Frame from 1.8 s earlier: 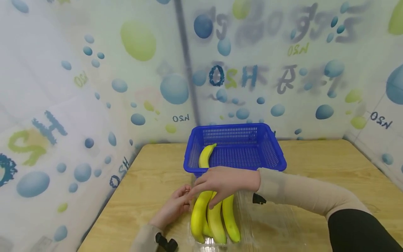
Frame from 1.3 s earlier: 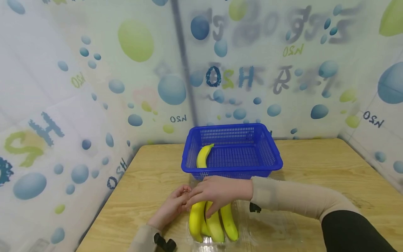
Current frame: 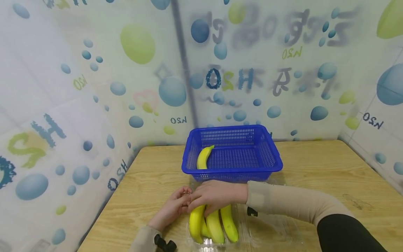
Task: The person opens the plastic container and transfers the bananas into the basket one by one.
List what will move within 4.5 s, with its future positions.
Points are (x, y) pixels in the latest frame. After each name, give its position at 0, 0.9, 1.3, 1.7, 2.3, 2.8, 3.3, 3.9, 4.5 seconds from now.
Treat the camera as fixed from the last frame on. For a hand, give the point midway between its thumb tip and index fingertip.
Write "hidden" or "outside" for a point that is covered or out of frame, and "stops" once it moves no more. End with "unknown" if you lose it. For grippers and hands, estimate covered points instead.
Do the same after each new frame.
yellow banana: (196, 218) (196, 218) (196, 218) (197, 216) (197, 214) (198, 212) (199, 210) (199, 208) (199, 204)
right hand: (193, 214) (191, 214) (191, 213) (191, 210) (193, 208) (194, 206) (194, 204) (196, 201) (195, 199)

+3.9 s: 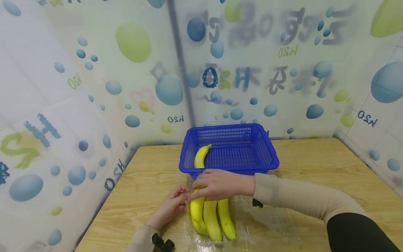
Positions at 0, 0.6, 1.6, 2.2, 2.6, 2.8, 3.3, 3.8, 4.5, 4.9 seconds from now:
yellow banana: (196, 206) (196, 203) (199, 192) (201, 183) (202, 178) (203, 174) (204, 166) (203, 160) (203, 155) (203, 153)
right hand: (194, 200) (193, 198) (196, 188) (198, 179) (199, 174) (200, 171) (201, 163) (200, 156) (201, 152) (200, 149)

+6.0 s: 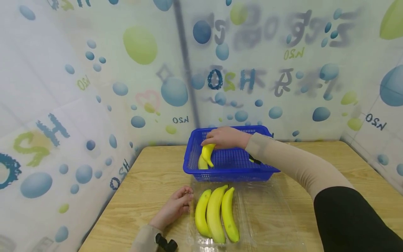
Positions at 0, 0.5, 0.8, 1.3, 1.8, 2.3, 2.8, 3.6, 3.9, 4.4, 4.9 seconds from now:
yellow banana: (207, 152) (208, 152) (208, 152) (209, 154) (211, 156) (212, 158) (214, 160) (215, 162) (215, 161) stops
right hand: (205, 148) (205, 148) (206, 149) (207, 151) (208, 153) (210, 156) (211, 159) (212, 162) (214, 159) (221, 165) (217, 165)

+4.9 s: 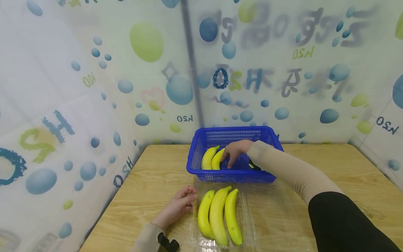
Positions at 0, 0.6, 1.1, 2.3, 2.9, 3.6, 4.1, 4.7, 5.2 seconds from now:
right hand: (221, 165) (223, 161) (224, 155) (210, 211) (213, 212) (215, 210) (213, 210) (213, 209) (213, 206)

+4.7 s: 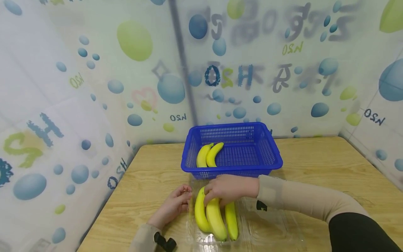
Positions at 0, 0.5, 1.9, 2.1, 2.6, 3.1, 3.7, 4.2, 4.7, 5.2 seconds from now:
long yellow banana: (213, 211) (213, 209) (214, 204) (215, 201) (215, 195) (215, 187) (215, 177) (215, 170) (215, 164) (216, 159)
right hand: (209, 207) (208, 204) (210, 201) (210, 198) (209, 191) (210, 184) (211, 173) (211, 166) (211, 161) (212, 156)

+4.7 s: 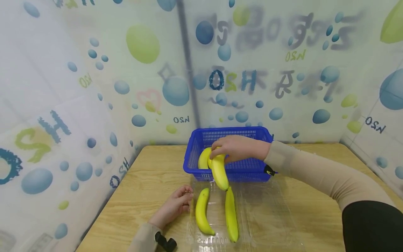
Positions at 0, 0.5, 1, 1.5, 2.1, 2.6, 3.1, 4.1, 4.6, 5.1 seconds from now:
long yellow banana: (218, 166) (218, 160) (218, 156) (219, 154) (219, 151) (221, 150) (221, 152) (224, 158) (223, 160) (226, 160)
right hand: (214, 163) (215, 157) (215, 154) (216, 152) (215, 149) (217, 148) (217, 150) (220, 157) stops

